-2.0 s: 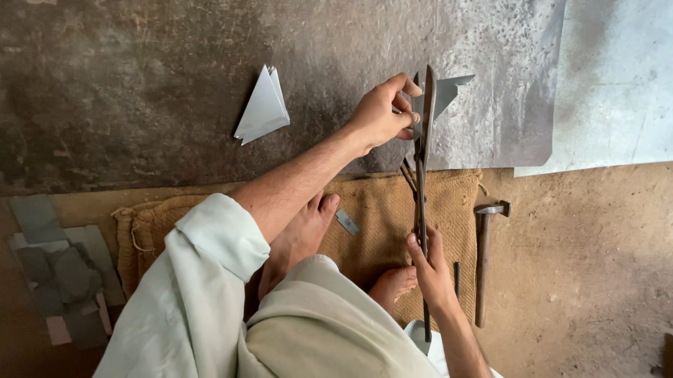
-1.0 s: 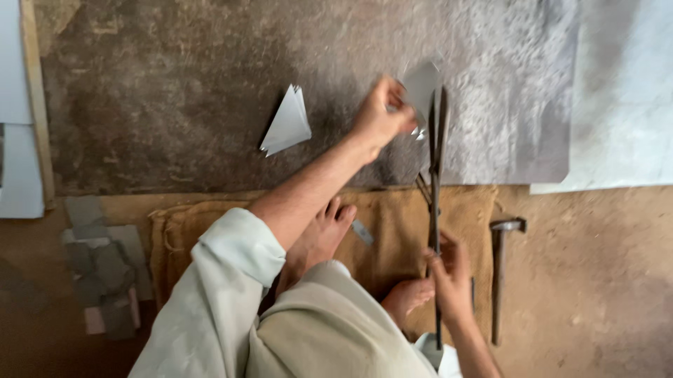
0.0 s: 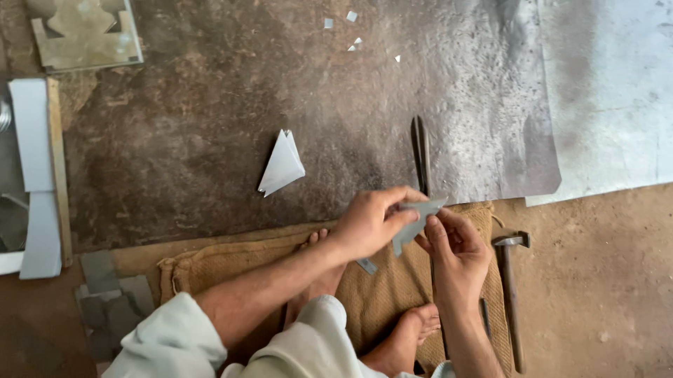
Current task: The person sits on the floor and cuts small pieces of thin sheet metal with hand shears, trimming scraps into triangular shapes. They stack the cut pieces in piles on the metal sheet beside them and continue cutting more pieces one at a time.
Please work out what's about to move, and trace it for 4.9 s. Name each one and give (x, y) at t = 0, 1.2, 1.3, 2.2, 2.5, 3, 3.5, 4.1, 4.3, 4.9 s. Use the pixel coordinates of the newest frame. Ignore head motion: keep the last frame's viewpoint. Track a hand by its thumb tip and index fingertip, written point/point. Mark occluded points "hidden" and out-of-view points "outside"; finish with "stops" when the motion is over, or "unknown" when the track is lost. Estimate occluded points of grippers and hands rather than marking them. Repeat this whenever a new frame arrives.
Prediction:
long iron hand shears: (425, 194) (426, 217) (424, 217) hidden hidden hidden hidden hidden hidden hidden
notched triangular sheet metal piece: (413, 222) (404, 185) (402, 183) hidden hidden hidden (332, 198) (190, 145) (193, 172) (193, 172)
left hand: (417, 216)/(425, 202) (407, 177)/(408, 165) (406, 175)/(408, 163) unknown
right hand: (437, 227)/(437, 214) (420, 277)/(421, 277) (423, 274)/(420, 274) (320, 193)/(306, 187) (334, 194)/(321, 184) (345, 201)/(333, 185) (349, 213)/(340, 193) (351, 227)/(342, 203) (347, 226)/(336, 204) (351, 227)/(337, 208)

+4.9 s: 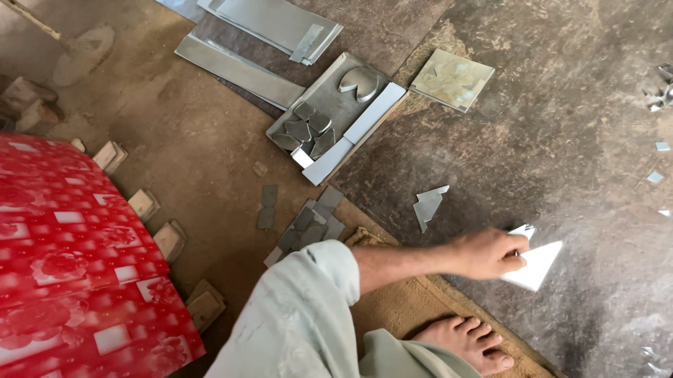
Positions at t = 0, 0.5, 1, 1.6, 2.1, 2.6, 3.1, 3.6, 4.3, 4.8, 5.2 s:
triangular sheet metal piece: (536, 264) (526, 328) (528, 349) (528, 339) (539, 321) (536, 335) (525, 341) (506, 254) (503, 257) (515, 262) (537, 342)
small flat metal marking gauge: hidden (578, 358) (574, 344) (545, 363) outside outside outside outside outside outside outside
left hand: (525, 265)/(516, 264) (517, 313)/(519, 313) (536, 330)/(531, 329) (537, 334)/(530, 334) (532, 306)/(527, 301) (536, 325)/(533, 314) (522, 328)/(518, 320) (506, 259)/(539, 231) (504, 258)/(536, 233) (515, 262)/(525, 235) (549, 348)/(567, 328)
right hand: (505, 363)/(499, 334) outside/(579, 375) (572, 360)/(573, 354) (558, 376)/(562, 364) outside outside/(558, 371) outside outside outside outside (516, 351)/(558, 332)

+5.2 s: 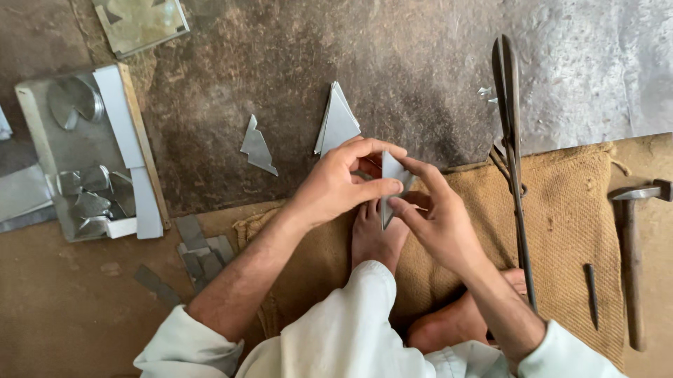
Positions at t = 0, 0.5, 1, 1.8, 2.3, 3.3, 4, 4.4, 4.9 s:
triangular sheet metal piece: (392, 184) (402, 199) (468, 123) (440, 161) (436, 160) (498, 79) (501, 92) (501, 93) (506, 54)
left hand: (397, 186)/(399, 153) (407, 195)/(409, 163) (459, 120)/(455, 113) (429, 194)/(428, 128) (413, 191)/(417, 130) (488, 99)/(484, 79) (490, 111)/(490, 89) (490, 109)/(491, 85) (490, 73)/(483, 67)
right hand: (388, 204)/(402, 156) (398, 224)/(407, 170) (485, 204)/(541, 169) (451, 182)/(458, 155) (448, 188)/(453, 156) (507, 268)/(529, 261) (493, 257)/(501, 250) (507, 245)/(509, 249) (523, 254)/(507, 251)

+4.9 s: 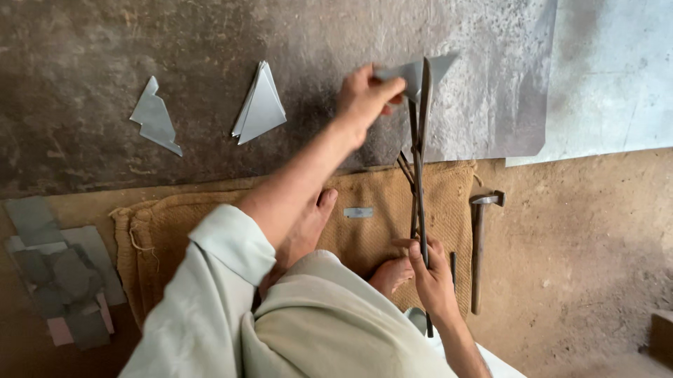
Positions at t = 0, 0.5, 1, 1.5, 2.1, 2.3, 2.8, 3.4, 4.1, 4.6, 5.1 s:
triangular sheet metal piece: (415, 75) (431, 111) (428, 111) (426, 122) (387, 84) (380, 116) (298, 56) (352, 140) (338, 158) (340, 159) (350, 157)
left hand: (402, 88)/(397, 81) (412, 100)/(410, 88) (402, 100)/(405, 84) (403, 109)/(399, 96) (374, 99)/(371, 96) (361, 129)/(355, 126) (295, 92)/(284, 107) (336, 173)/(333, 109) (332, 147)/(343, 121) (339, 164)/(338, 126) (343, 156)/(342, 136)
right hand: (413, 246)/(400, 244) (408, 242)/(396, 240) (403, 237)/(398, 234) (403, 237)/(396, 237) (423, 210)/(432, 199) (394, 152)/(409, 146) (364, 47)/(384, 38) (341, 167)/(345, 123) (330, 195)/(334, 149) (339, 187)/(356, 148) (358, 192)/(373, 169)

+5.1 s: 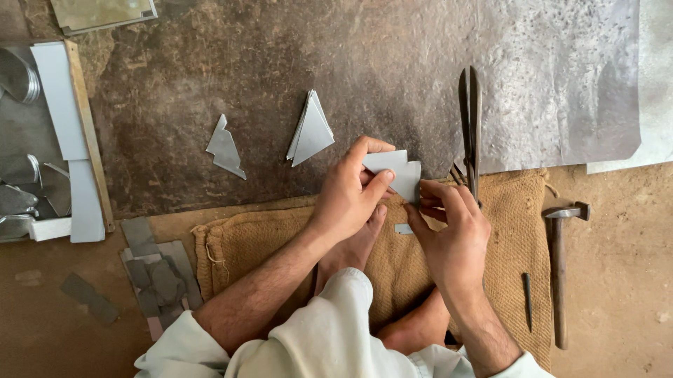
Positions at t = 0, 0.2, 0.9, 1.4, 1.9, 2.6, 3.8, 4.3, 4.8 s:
triangular sheet metal piece: (399, 173) (403, 175) (432, 69) (446, 101) (453, 108) (454, 108) (452, 141) (451, 143) (445, 136)
left hand: (391, 172)/(390, 152) (397, 176)/(395, 152) (428, 77)/(424, 50) (437, 105)/(434, 84) (449, 111)/(447, 90) (453, 112)/(452, 93) (457, 149)/(453, 130) (454, 155)/(451, 133) (433, 143)/(436, 115)
right hand: (409, 208)/(423, 184) (413, 209)/(426, 186) (454, 258)/(487, 240) (468, 275)/(465, 272) (470, 272)/(465, 262) (462, 266)/(458, 258) (466, 262)/(457, 264) (466, 255)/(459, 255) (468, 254)/(463, 245)

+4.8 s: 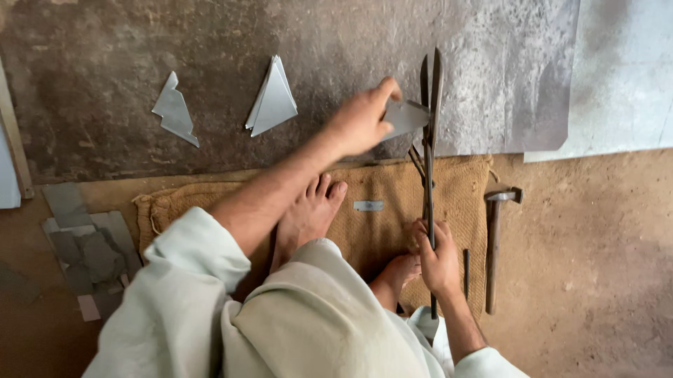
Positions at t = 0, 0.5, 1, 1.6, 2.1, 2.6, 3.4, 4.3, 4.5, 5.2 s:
triangular sheet metal piece: (406, 118) (437, 84) (448, 84) (449, 84) (450, 81) (413, 139) (406, 74) (406, 131) (405, 136) (381, 113)
left hand: (394, 124)/(398, 96) (418, 100)/(420, 80) (424, 103)/(429, 81) (420, 102)/(427, 83) (415, 103)/(423, 83) (389, 120)/(382, 121) (407, 76)/(412, 68) (412, 123)/(416, 111) (410, 128)/(414, 115) (379, 115)/(373, 104)
right hand: (419, 231)/(415, 224) (421, 232)/(415, 225) (426, 234)/(412, 226) (414, 229)/(406, 242) (414, 226)/(412, 243) (465, 209)/(448, 195) (414, 236)/(428, 233) (415, 221)/(406, 224) (415, 220)/(407, 229) (421, 223)/(433, 206)

